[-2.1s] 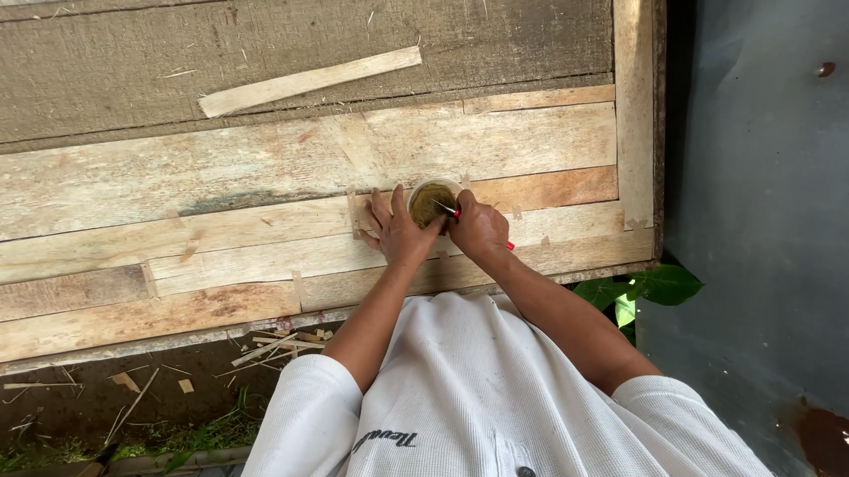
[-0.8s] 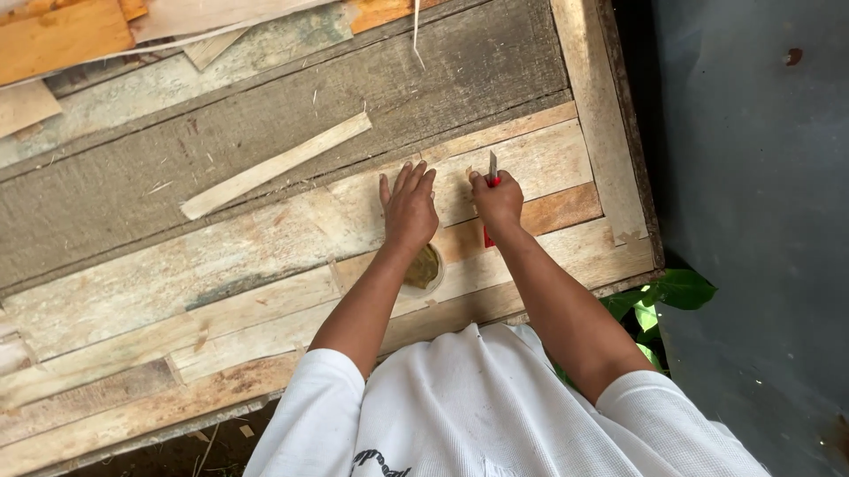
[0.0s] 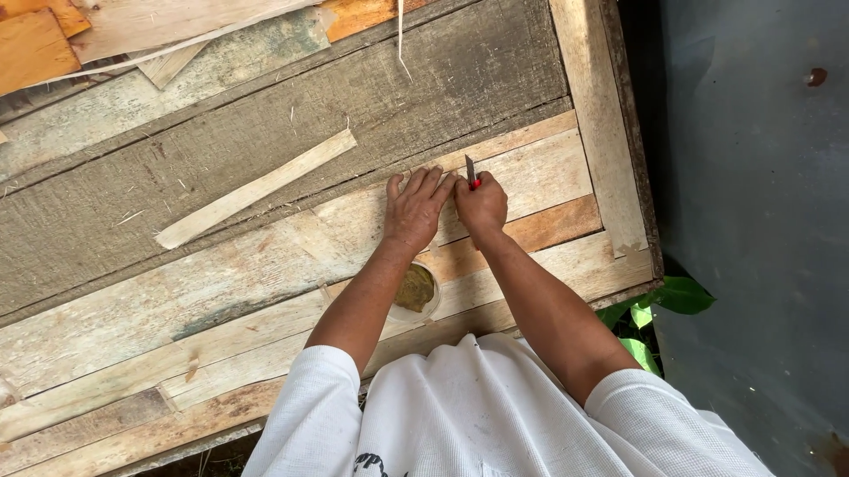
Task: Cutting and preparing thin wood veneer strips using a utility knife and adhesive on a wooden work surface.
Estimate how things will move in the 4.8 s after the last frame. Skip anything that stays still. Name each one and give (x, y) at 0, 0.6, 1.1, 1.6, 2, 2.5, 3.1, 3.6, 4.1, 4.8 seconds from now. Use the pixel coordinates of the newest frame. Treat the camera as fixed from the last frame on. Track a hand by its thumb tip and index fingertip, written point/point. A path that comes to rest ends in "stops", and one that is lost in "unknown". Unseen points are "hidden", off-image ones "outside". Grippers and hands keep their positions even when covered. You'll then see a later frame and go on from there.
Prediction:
red utility knife: (475, 192) (476, 194) (477, 192) (477, 193) (478, 192) (481, 177) (488, 200) (496, 216) (469, 307) (450, 296)
long curled strip of brown tape: hidden hidden hidden hidden hidden hidden (474, 213) (482, 232) (445, 308) (417, 299)
left hand: (435, 199)/(453, 175) (435, 198)/(454, 173) (448, 183)/(451, 171) (454, 176)/(440, 163) (453, 179)/(439, 162) (451, 177)/(442, 160) (453, 170)/(440, 162) (448, 175)/(448, 164) (431, 304)/(433, 298) (401, 304)/(397, 303)
right hand: (457, 181)/(465, 193) (459, 181)/(467, 192) (458, 182)/(467, 193) (457, 183)/(466, 194) (457, 181)/(466, 192) (468, 186)/(474, 184) (462, 184)/(471, 190) (471, 201)/(476, 206) (437, 309)/(444, 305) (431, 303)/(441, 300)

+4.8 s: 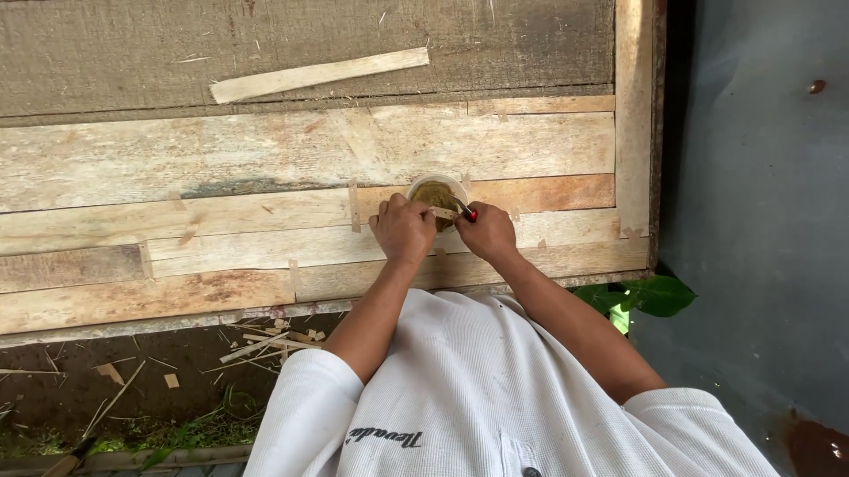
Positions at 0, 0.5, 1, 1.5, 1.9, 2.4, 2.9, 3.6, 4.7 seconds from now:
red utility knife: (475, 219) (478, 222) (478, 220) (538, 204) (611, 169) (608, 151) stops
long curled strip of brown tape: (444, 213) (452, 222) (459, 218) (517, 193) (607, 129) (603, 119) (599, 122) (603, 121) (589, 157)
left hand: (429, 213)/(425, 211) (441, 215)/(428, 204) (443, 215)/(428, 198) (440, 208)/(433, 197) (545, 148)/(559, 111) (577, 134)/(591, 104) (590, 136)/(596, 101) (589, 136)/(597, 101) (593, 140)/(611, 110)
right hand: (457, 219)/(463, 223) (463, 224)/(470, 229) (462, 224)/(467, 229) (517, 196)/(513, 203) (610, 140)/(604, 155) (606, 126)/(598, 141) stops

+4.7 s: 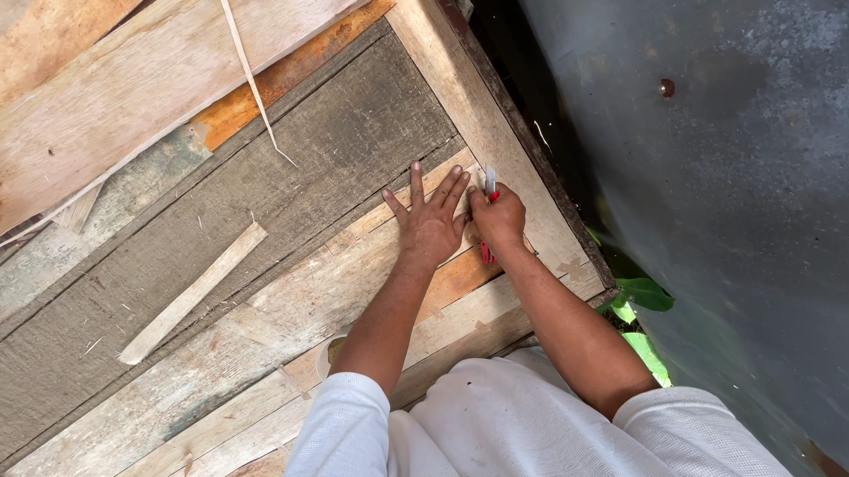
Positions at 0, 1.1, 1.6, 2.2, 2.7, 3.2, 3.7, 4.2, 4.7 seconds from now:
red utility knife: (491, 212) (491, 214) (492, 211) (522, 202) (498, 184) (497, 175) (477, 163) stops
long curled strip of brown tape: (474, 228) (475, 228) (474, 225) (514, 235) hidden hidden hidden hidden hidden
left hand: (463, 219)/(466, 174) (467, 223)/(464, 172) (466, 174)/(433, 129) (466, 171)/(436, 126) (457, 165)/(424, 128) (446, 165)/(419, 129) (451, 172)/(431, 133) (442, 175)/(424, 135) (443, 174)/(424, 133)
right hand: (470, 192)/(476, 202) (471, 193)/(476, 205) (468, 192)/(469, 207) (498, 187)/(500, 197) (466, 178)/(481, 179) (463, 173)/(482, 176) (462, 171)/(475, 168) (454, 173)/(476, 168) (454, 174)/(477, 167)

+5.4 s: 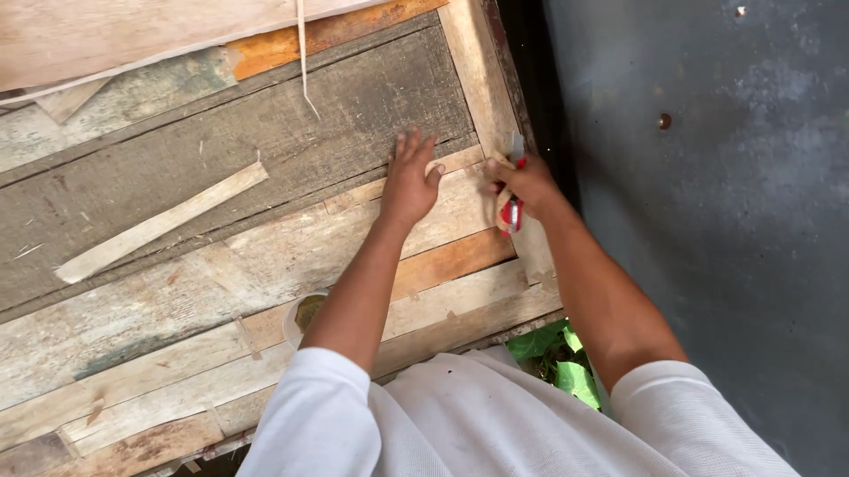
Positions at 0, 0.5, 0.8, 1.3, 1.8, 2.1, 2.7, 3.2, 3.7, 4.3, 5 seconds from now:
red utility knife: (515, 186) (454, 326) (437, 359) (504, 344) (524, 318) (526, 314) (532, 293) (444, 331) (383, 366) (369, 352) (284, 391)
clear plastic cup of brown adhesive: (309, 318) (309, 318) (309, 318) (309, 318) (309, 318) (309, 318) (309, 318) (309, 318) (309, 318) (331, 312) (226, 366)
long curled strip of brown tape: (501, 209) (442, 338) (429, 382) (484, 371) (500, 356) (510, 348) (530, 330) (419, 343) (341, 362) (247, 394) (201, 418)
left hand: (443, 170)/(435, 137) (416, 309)/(417, 306) (381, 348)/(383, 350) (409, 386)/(410, 351) (467, 347)/(454, 301) (474, 348)/(455, 299) (473, 346)/(453, 307) (404, 334)/(404, 332) (329, 362)/(330, 354) (238, 396)/(239, 389) (182, 430)/(185, 424)
right hand: (484, 162)/(490, 163) (419, 318)/(422, 314) (405, 354)/(406, 341) (480, 339)/(486, 331) (502, 317)/(507, 304) (507, 315)/(508, 303) (518, 297)/(522, 272) (427, 344)/(427, 338) (351, 369)/(357, 360) (341, 333)/(368, 314) (249, 395)/(252, 354)

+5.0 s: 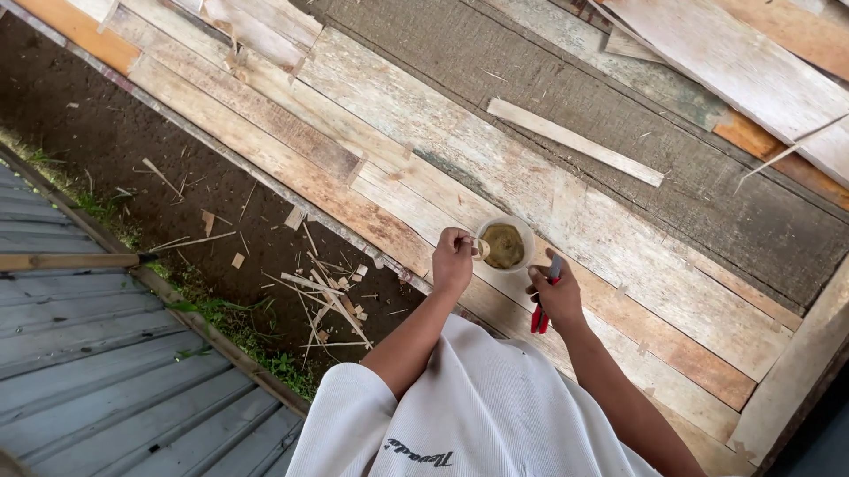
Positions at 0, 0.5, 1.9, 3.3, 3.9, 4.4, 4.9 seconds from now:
red utility knife: (547, 294) (548, 292) (479, 250) (499, 251) (524, 274) (514, 273) (511, 275)
long curled strip of brown tape: (479, 248) (515, 262) (397, 179) (428, 182) stops
short strip of brown tape: hidden hidden hidden (482, 227) (511, 241) (496, 243) (497, 249)
left hand: (465, 241)/(468, 240) (514, 256)/(516, 249) (400, 188)/(390, 173) (483, 217)/(482, 215) (500, 229)/(503, 225) (495, 233)/(489, 198) (497, 245)/(491, 204)
right hand: (532, 271)/(550, 252) (526, 268)/(525, 261) (465, 231)/(467, 226) (480, 234)/(494, 236) (522, 252)/(524, 252) (501, 256)/(509, 249) (498, 259)/(506, 255)

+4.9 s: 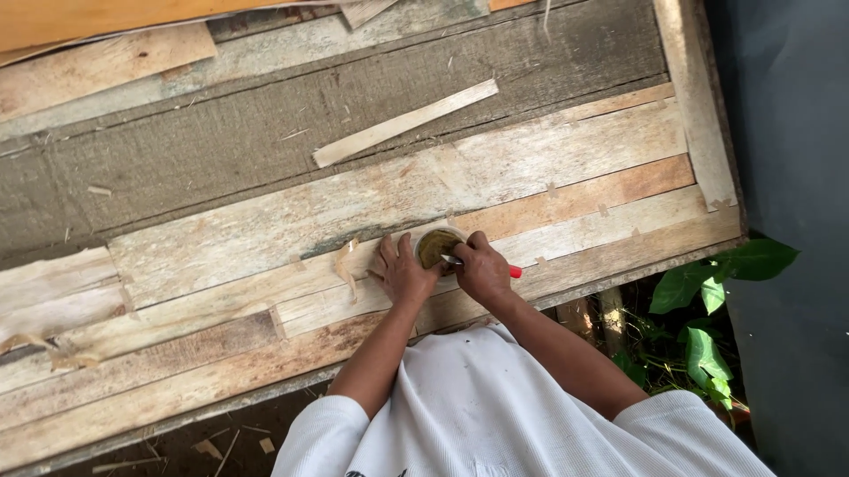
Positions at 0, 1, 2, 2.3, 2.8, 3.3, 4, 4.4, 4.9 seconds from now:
red utility knife: (478, 266) (484, 254) (487, 260) (561, 269) (703, 234) (724, 236) (714, 150) (700, 127) (710, 126)
short strip of brown tape: (448, 261) (448, 252) (455, 265) (523, 250) (666, 210) (698, 209) (690, 153) (677, 132) (683, 138)
left hand: (445, 260)/(407, 235) (443, 264)/(436, 266) (437, 277)/(434, 277) (510, 257)/(505, 257) (652, 215)/(649, 211) (694, 207)/(686, 207) (687, 154)/(679, 157) (669, 135)/(660, 141) (672, 142)/(663, 146)
right hand: (456, 265)/(458, 257) (463, 259)/(464, 249) (463, 262)/(471, 246) (532, 261)/(535, 237) (681, 216)/(682, 214) (709, 214)/(705, 214) (703, 151)/(700, 153) (692, 125)/(687, 127) (703, 126)/(697, 127)

